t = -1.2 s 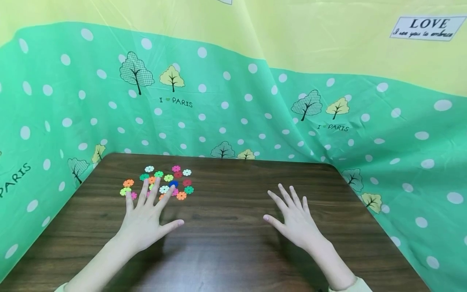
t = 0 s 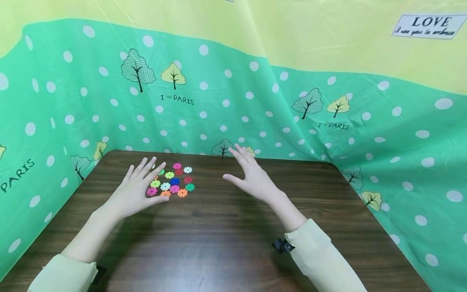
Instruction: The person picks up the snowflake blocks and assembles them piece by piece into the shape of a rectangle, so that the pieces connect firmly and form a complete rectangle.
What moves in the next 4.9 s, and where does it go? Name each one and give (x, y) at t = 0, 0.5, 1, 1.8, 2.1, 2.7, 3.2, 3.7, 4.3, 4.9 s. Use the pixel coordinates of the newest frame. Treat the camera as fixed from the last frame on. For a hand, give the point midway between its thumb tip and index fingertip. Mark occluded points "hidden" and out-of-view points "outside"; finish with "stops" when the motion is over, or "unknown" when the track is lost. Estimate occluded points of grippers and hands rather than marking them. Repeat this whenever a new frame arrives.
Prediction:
orange snowflake block: (182, 193) (182, 193) (182, 193) (182, 193) (183, 196) (185, 198) (186, 197) (191, 194) (208, 178) (225, 176)
bright pink snowflake block: (152, 191) (152, 191) (152, 191) (152, 191) (152, 191) (152, 194) (152, 195) (151, 194) (163, 178) (185, 176)
left hand: (172, 181) (164, 183) (159, 189) (158, 193) (159, 195) (158, 197) (159, 198) (160, 192) (170, 177) (193, 173)
right hand: (233, 163) (206, 168) (192, 179) (188, 188) (190, 192) (192, 199) (193, 198) (198, 194) (216, 178) (233, 178)

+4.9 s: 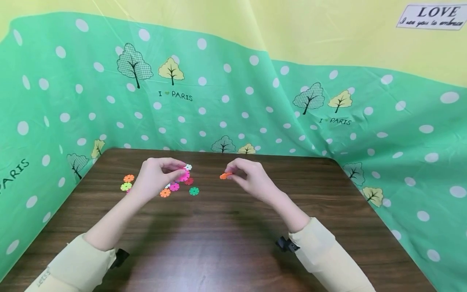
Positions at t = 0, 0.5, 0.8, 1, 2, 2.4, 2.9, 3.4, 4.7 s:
orange snowflake block: (225, 175) (227, 181) (226, 183) (224, 185) (219, 189) (220, 191) (230, 186) (243, 182) (250, 178)
bright pink snowflake block: (184, 175) (206, 182) (210, 184) (212, 185) (211, 190) (210, 192) (222, 188) (235, 184) (241, 179)
left hand: (192, 172) (213, 179) (217, 181) (218, 181) (218, 185) (216, 188) (198, 185) (180, 188) (168, 198)
right hand: (234, 176) (236, 183) (234, 185) (232, 186) (228, 190) (226, 193) (238, 188) (251, 184) (250, 181)

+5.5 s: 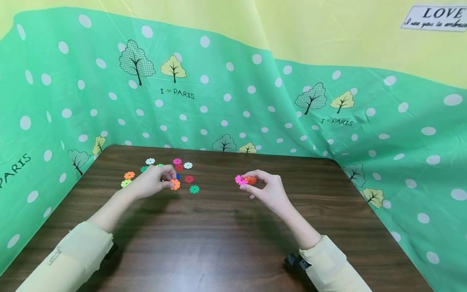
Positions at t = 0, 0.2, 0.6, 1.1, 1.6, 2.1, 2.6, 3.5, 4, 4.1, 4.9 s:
orange snowflake block: (250, 180) (250, 180) (247, 181) (243, 180) (238, 183) (234, 186) (234, 189) (241, 184) (246, 181) stops
bright pink snowflake block: (242, 180) (241, 180) (238, 180) (232, 180) (228, 182) (224, 187) (225, 190) (232, 186) (237, 184) stops
orange snowflake block: (174, 184) (178, 181) (188, 175) (201, 175) (211, 181) (214, 185) (214, 187) (221, 184) (227, 182) stops
left hand: (180, 184) (184, 181) (193, 176) (207, 176) (216, 182) (219, 186) (220, 189) (213, 182) (207, 178) (205, 180) (202, 191)
right hand: (249, 185) (248, 185) (243, 182) (236, 183) (232, 185) (228, 189) (228, 192) (235, 188) (240, 186) stops

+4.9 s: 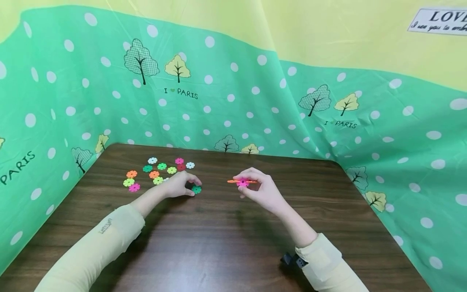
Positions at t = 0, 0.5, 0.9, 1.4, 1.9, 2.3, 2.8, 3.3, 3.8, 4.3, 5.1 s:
orange snowflake block: (251, 182) (252, 181) (253, 181) (255, 182) (254, 183) (253, 184) (251, 184) (247, 185) (246, 188) (244, 189) (255, 188)
orange snowflake block: (233, 181) (234, 181) (235, 181) (236, 183) (234, 183) (233, 185) (231, 185) (228, 185) (226, 188) (224, 188) (238, 185)
green snowflake block: (196, 190) (193, 190) (192, 191) (197, 186) (202, 181) (208, 178) (216, 183) (217, 185) (217, 187) (215, 188) (228, 186)
left hand: (204, 191) (202, 193) (200, 192) (205, 184) (209, 178) (213, 177) (220, 182) (223, 183) (223, 186) (221, 186) (191, 179)
right hand: (242, 185) (243, 185) (243, 185) (244, 186) (242, 187) (241, 188) (240, 187) (236, 188) (234, 190) (233, 191) (245, 188)

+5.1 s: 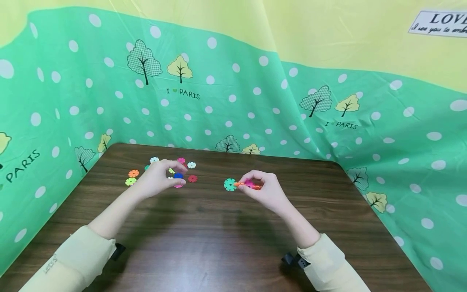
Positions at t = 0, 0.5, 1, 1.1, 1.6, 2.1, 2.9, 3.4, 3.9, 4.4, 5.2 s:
magenta snowflake block: (179, 186) (179, 186) (179, 186) (179, 184) (179, 183) (180, 181) (189, 174) (200, 175) (209, 178) (214, 182) (218, 187)
left hand: (193, 179) (189, 182) (187, 185) (187, 186) (186, 186) (188, 182) (198, 173) (209, 174) (218, 178) (221, 182) (226, 188)
right hand: (247, 187) (247, 186) (245, 186) (244, 186) (244, 187) (243, 186) (240, 184) (238, 185) (236, 186) (232, 187) (231, 192)

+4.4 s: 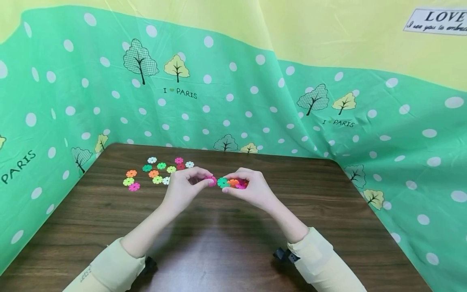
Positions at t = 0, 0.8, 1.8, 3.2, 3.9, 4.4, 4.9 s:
orange snowflake block: (233, 183) (232, 186) (239, 182) (240, 185) (242, 187) stops
green snowflake block: (223, 182) (223, 188) (229, 181) (232, 183) (233, 185) (237, 184) (238, 183)
magenta snowflake block: (211, 181) (215, 186) (220, 178) (222, 180) (224, 182) (229, 179) (229, 179)
left hand: (219, 181) (223, 187) (209, 169) (198, 178) (199, 183) (199, 182) (206, 178)
right hand: (230, 186) (229, 191) (235, 184) (236, 186) stops

